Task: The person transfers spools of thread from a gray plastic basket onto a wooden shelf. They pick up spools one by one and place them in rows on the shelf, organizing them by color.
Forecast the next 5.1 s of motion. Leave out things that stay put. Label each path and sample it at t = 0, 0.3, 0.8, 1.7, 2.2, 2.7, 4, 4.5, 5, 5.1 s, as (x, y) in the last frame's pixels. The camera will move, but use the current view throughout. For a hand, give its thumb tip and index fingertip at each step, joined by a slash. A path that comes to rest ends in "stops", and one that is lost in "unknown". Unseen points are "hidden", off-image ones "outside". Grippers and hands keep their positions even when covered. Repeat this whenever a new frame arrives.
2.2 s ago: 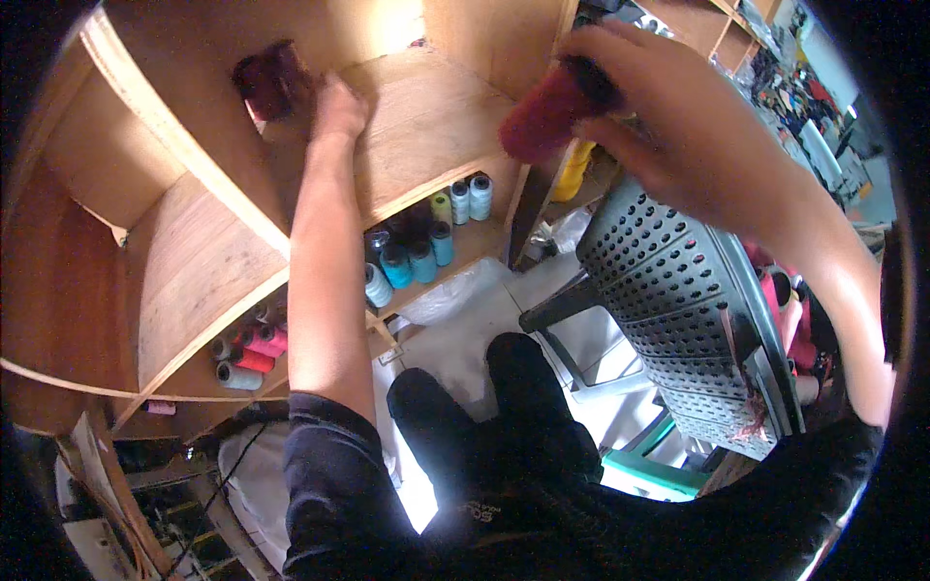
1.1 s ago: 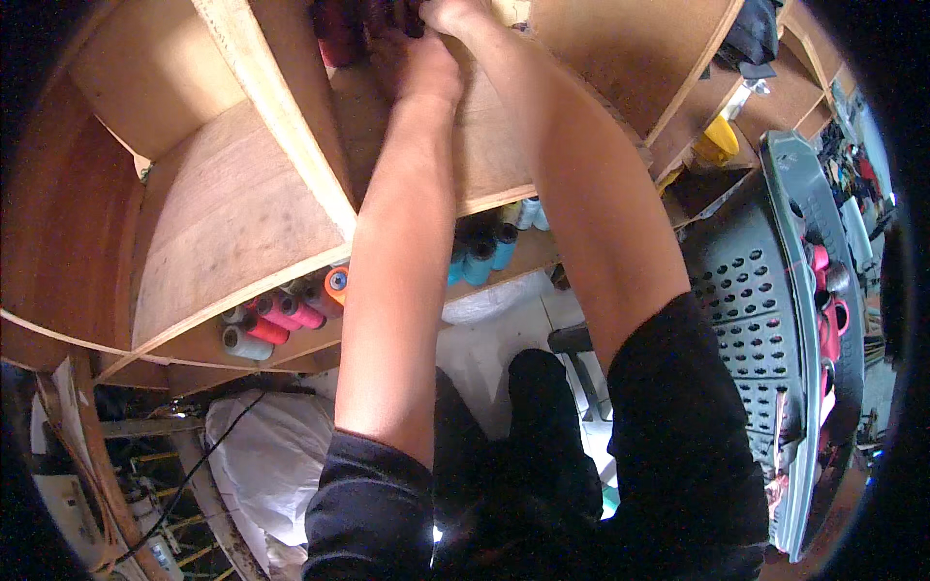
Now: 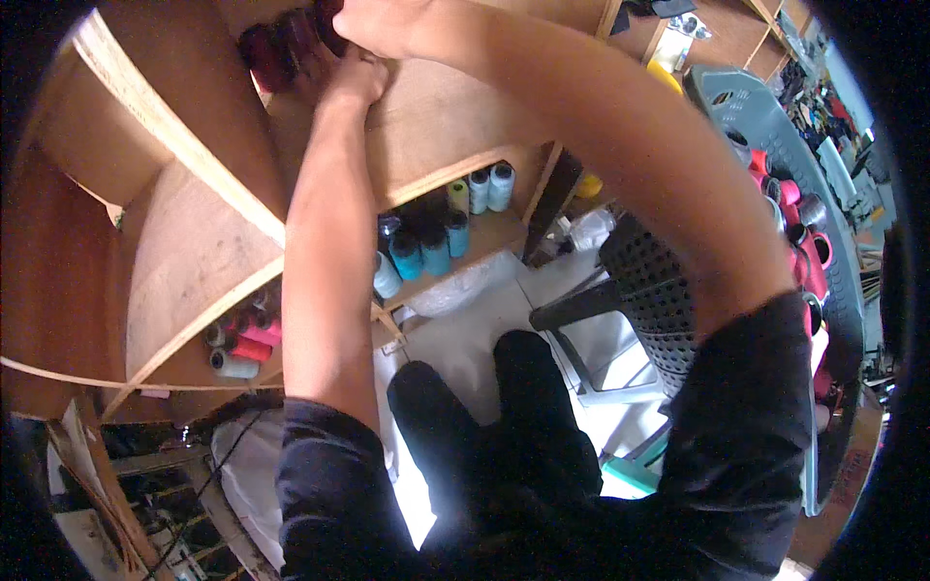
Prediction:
dark red thread spool: (328, 23) (339, 16) (357, 4) stops
magenta thread spool: hidden hidden (819, 266) (871, 229) hidden hidden (375, 5) (379, 4) stops
left hand: (374, 51)/(353, 34) (385, 40)/(374, 27) (331, 34)/(327, 37) (358, 29)/(349, 33) (384, 24)/(356, 39) (388, 35)/(357, 32) (388, 52)/(378, 27) (361, 43)/(358, 26) (360, 37)/(352, 27) (358, 37)/(351, 29)
right hand: (365, 25)/(372, 25) (533, 93)/(531, 81) unknown

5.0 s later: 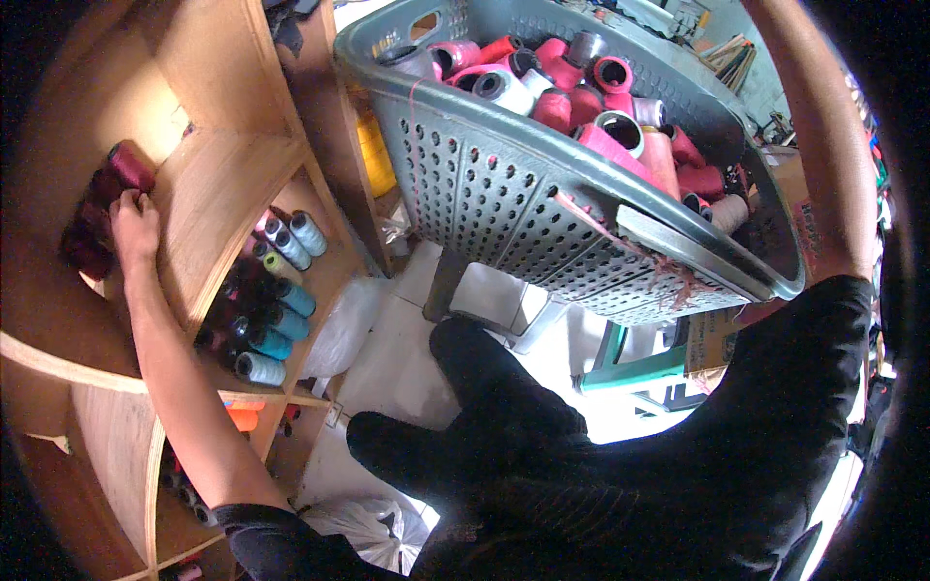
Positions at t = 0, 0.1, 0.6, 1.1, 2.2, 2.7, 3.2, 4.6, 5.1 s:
pink thread spool: hidden hidden hidden hidden (685, 153) (690, 134) hidden hidden hidden
left hand: (141, 195)/(133, 189) (141, 195)/(134, 191) (136, 206)/(133, 206) (132, 213)/(130, 212) (132, 208)/(128, 207) (134, 206)/(129, 205) (145, 195)/(130, 189) (168, 181)/(149, 149) (184, 167)/(165, 128)
right hand: outside outside (640, 53)/(635, 47) (608, 108)/(612, 107) (668, 116)/(666, 109) (685, 131)/(689, 117) (309, 19)/outside (168, 139)/(171, 127) (175, 135)/(163, 124)

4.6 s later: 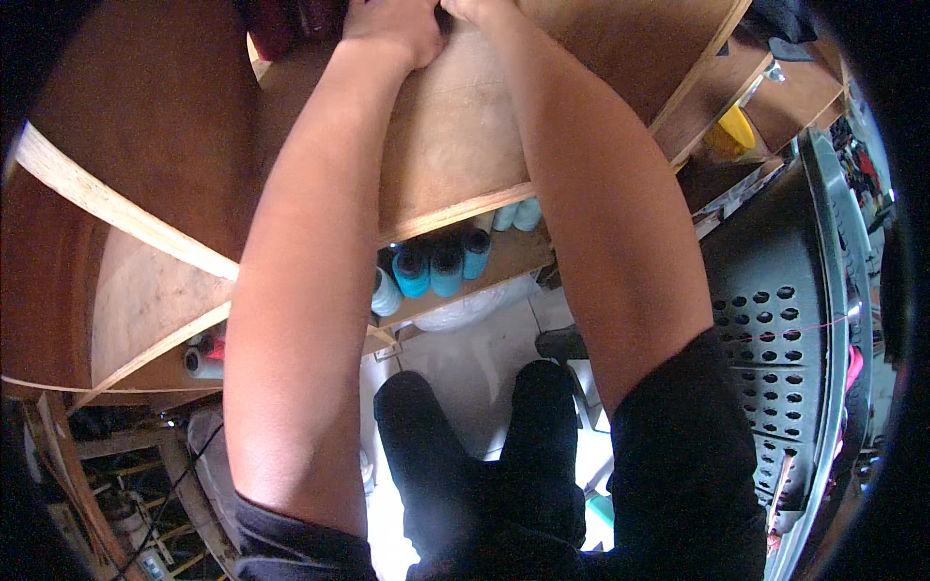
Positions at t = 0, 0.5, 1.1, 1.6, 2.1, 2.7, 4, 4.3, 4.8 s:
pink thread spool: hidden hidden hidden (821, 468) hidden outside outside stops
left hand: (437, 26)/outside (464, 29)/outside (403, 2)/outside (388, 11)/outside (413, 17)/outside (428, 21)/outside (449, 26)/outside stops
right hand: outside outside (856, 434)/(861, 417) (806, 489)/(817, 453) unknown

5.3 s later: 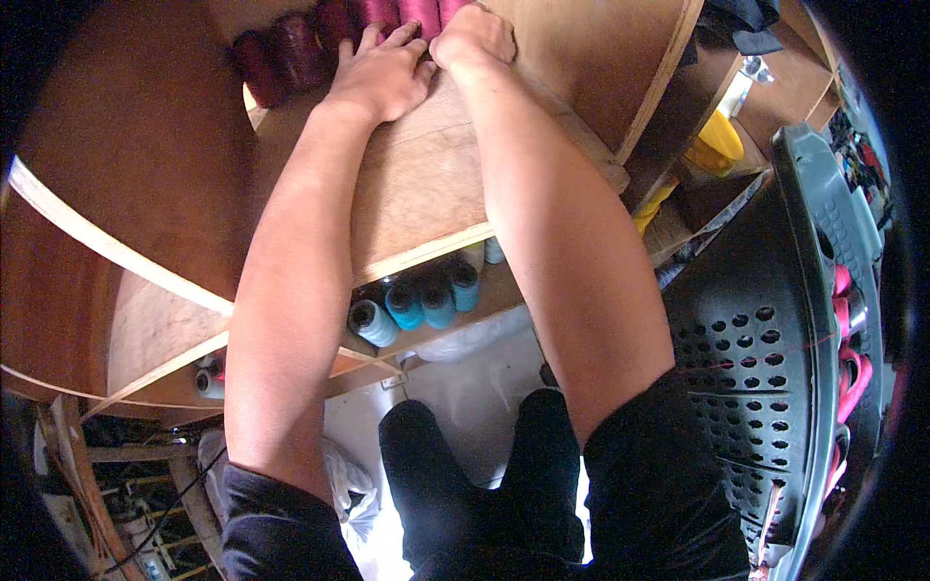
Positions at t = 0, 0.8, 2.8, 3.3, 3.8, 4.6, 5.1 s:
left hand: (428, 67)/(418, 39) (363, 63)/(320, 34) (394, 57)/(384, 26) (366, 57)/(361, 34) (369, 36)/(359, 38) (373, 37)/(356, 32) (414, 59)/(379, 28)
right hand: (452, 24)/(462, 23) (419, 37)/(482, 16) unknown

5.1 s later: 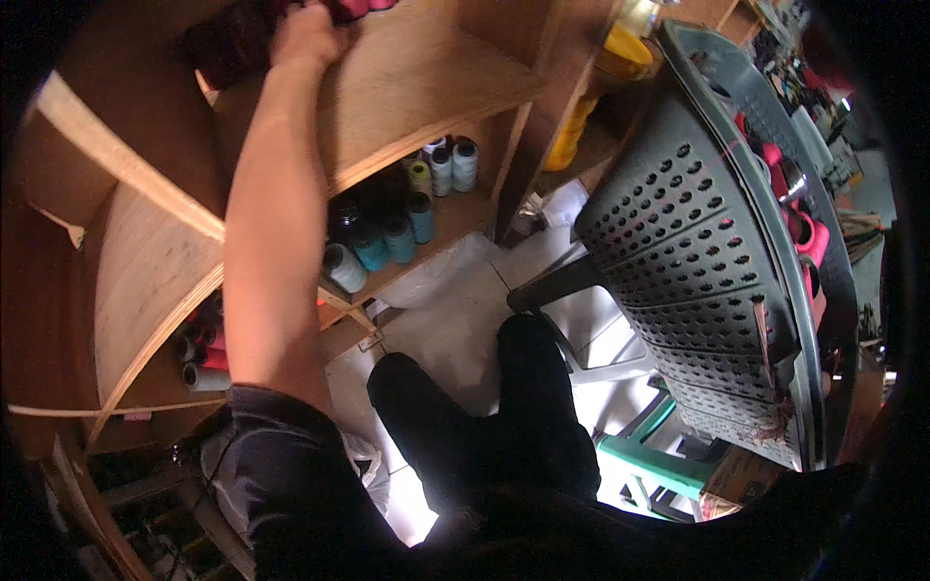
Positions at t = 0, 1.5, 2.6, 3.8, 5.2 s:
dark red thread spool: hidden (232, 81) (217, 63) stops
left hand: (346, 29)/(311, 7) (369, 26)/(341, 9) (313, 28)/outside (284, 38)/(268, 10) (291, 42)/(274, 17)
right hand: (793, 155)/(778, 69) (223, 91)/(221, 56) (825, 110)/(831, 98) (804, 303)/(801, 304) (759, 220)/(739, 202)

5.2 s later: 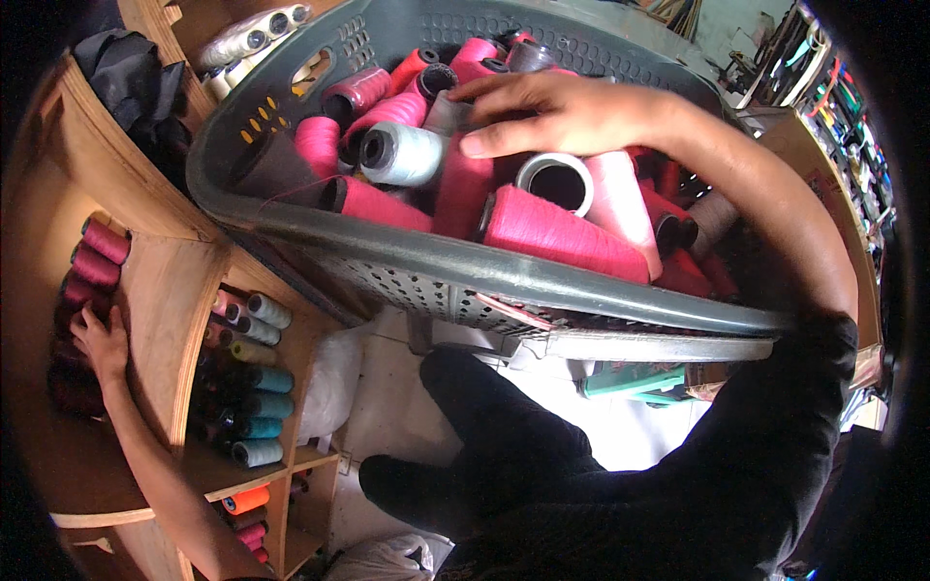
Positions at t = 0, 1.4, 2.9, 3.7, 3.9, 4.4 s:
maroon thread spool with yellow label: (356, 94) (351, 69) (79, 341) (73, 368) stops
left hand: (106, 308)/(83, 300) (105, 315)/(84, 312) (132, 262)/(111, 249) (124, 292)/(111, 272) (128, 286)/(110, 271) (123, 297)/(114, 299)
right hand: (473, 156)/(465, 142) (350, 83)/(324, 41) (86, 333)/(85, 315) (87, 364)/(79, 339) (112, 310)/(93, 294) (460, 183)/(457, 146)

